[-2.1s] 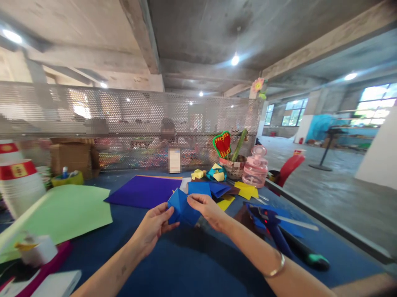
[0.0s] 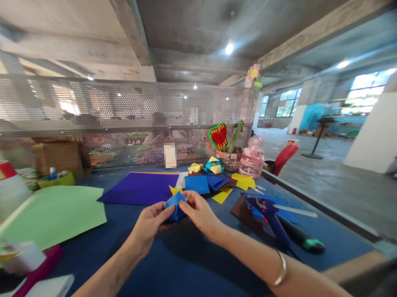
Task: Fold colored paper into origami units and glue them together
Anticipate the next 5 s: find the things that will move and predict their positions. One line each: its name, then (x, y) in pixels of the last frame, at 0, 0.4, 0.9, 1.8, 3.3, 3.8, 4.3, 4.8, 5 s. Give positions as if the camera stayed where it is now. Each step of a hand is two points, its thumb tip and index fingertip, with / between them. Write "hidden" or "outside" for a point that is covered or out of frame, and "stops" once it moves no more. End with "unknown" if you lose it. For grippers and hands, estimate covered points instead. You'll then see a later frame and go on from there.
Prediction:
left hand: (177, 207)/(177, 210) (174, 204)/(173, 206) (170, 204)/(172, 203) (170, 206)/(171, 206) (169, 206)/(170, 207) (174, 209)/(172, 207) (159, 208)/(170, 212) (160, 213)/(170, 217) (157, 222)/(168, 226)
right hand: (179, 202)/(181, 196) (176, 202)/(178, 209) (173, 210)/(176, 213) (173, 211)/(178, 215) (173, 210)/(178, 215) (173, 216)/(176, 214) (188, 207)/(179, 206) (180, 220)/(172, 214) (177, 227)/(172, 226)

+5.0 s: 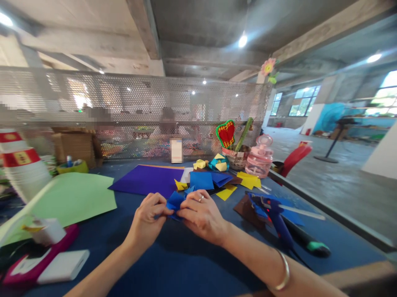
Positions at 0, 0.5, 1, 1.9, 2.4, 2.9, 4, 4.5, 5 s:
blue origami unit: (176, 203) (170, 222) (171, 226) (173, 221) (171, 222) (174, 223) (172, 206) (176, 205) (171, 219)
left hand: (163, 212)/(172, 216) (168, 240)/(171, 246) (166, 235)/(165, 244) (167, 230)/(163, 236) (165, 231)/(161, 229) (169, 229)/(166, 225) (178, 205)/(174, 202) (181, 209)/(180, 198) (176, 211)/(180, 207)
right hand: (181, 218)/(177, 217) (176, 239)/(179, 239) (172, 242)/(178, 239) (176, 228)/(185, 229) (177, 227)/(184, 226) (177, 227)/(185, 214) (178, 213)/(179, 224) (186, 210)/(187, 216) (182, 214)/(185, 218)

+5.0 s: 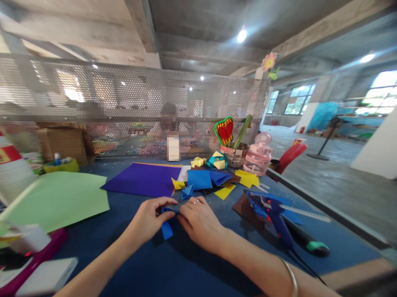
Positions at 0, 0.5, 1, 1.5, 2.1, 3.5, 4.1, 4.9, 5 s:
left hand: (173, 212)/(177, 208) (168, 217)/(169, 224) (171, 210)/(173, 211) (176, 203)/(178, 205) (176, 202)/(181, 206) (177, 214)/(184, 213) (175, 216)/(179, 222) (178, 219)/(182, 223) (178, 220)/(181, 225)
right hand: (179, 215)/(183, 220) (178, 223)/(181, 226) (182, 215)/(185, 218) (182, 213)/(185, 217) (182, 215)/(182, 218) (176, 210)/(173, 206) (179, 211)/(175, 211) (178, 214)/(178, 216) (178, 215)/(178, 217)

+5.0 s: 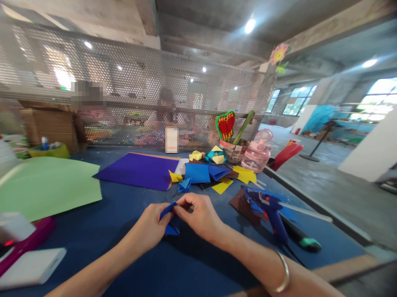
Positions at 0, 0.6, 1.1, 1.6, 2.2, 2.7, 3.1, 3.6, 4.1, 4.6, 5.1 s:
blue origami unit: (171, 218) (170, 218) (172, 219) (167, 202) (162, 214) (164, 219) (163, 216) (171, 208) (175, 196) (174, 190) (171, 193)
left hand: (175, 213)/(178, 218) (175, 212)/(175, 219) (175, 214)/(182, 218) (170, 200)/(172, 201) (164, 207)/(171, 210) (163, 208)/(167, 213) (169, 204)/(170, 208) (170, 195)/(171, 198) (166, 208)/(176, 190) (171, 192)/(169, 190) (164, 185)/(167, 193)
right hand: (176, 208)/(175, 210) (176, 204)/(172, 206) (179, 206)/(182, 213) (174, 205)/(179, 221) (174, 213)/(179, 220) (177, 212)/(180, 221) (178, 207)/(182, 216) (183, 199)/(191, 210) (187, 192)/(191, 205) (188, 187)/(188, 201) (180, 195)/(178, 200)

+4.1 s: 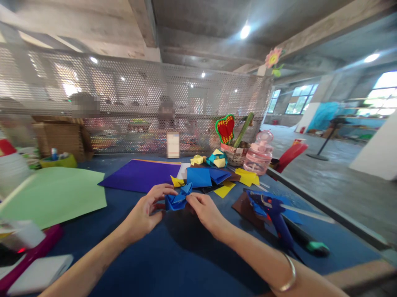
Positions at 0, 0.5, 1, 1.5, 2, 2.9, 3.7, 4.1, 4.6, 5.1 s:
blue origami unit: (176, 201) (175, 196) (172, 198) (178, 198) (176, 200) (174, 198) (162, 189) (160, 188) (164, 193) (158, 188)
blue origami unit: (187, 189) (187, 189) (187, 189) (187, 189) (187, 189) (187, 189) (185, 190) (185, 193) (173, 195) (173, 195)
left hand: (167, 213)/(177, 195) (171, 197)/(170, 195) (165, 191)/(168, 198) (174, 202)/(172, 207) (177, 211)/(171, 214) (170, 198)/(169, 199) (159, 189)/(159, 190) (158, 188)/(158, 189) (162, 191)/(160, 190) (155, 194)/(158, 189)
right hand: (187, 197)/(192, 209) (188, 192)/(189, 206) (180, 199)/(179, 204) (185, 193)/(188, 202) (181, 196)/(187, 209) (183, 204)/(180, 198) (194, 194)/(188, 184) (198, 195)/(189, 195) (192, 195)/(181, 183) (207, 185)/(201, 175)

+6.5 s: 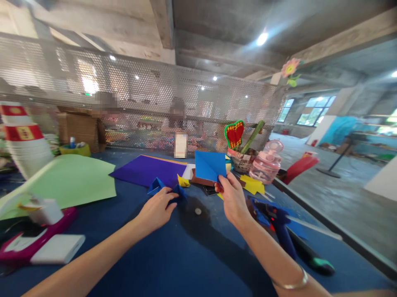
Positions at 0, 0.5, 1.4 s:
blue origami unit: (179, 191) (187, 180) (188, 180)
blue square paper sheet: (210, 167) (208, 168) (174, 204)
left hand: (174, 202)/(180, 198) (188, 189)/(191, 185) (168, 201)/(165, 200)
right hand: (218, 175)/(218, 178) (216, 177)/(215, 179) (206, 191)/(199, 195)

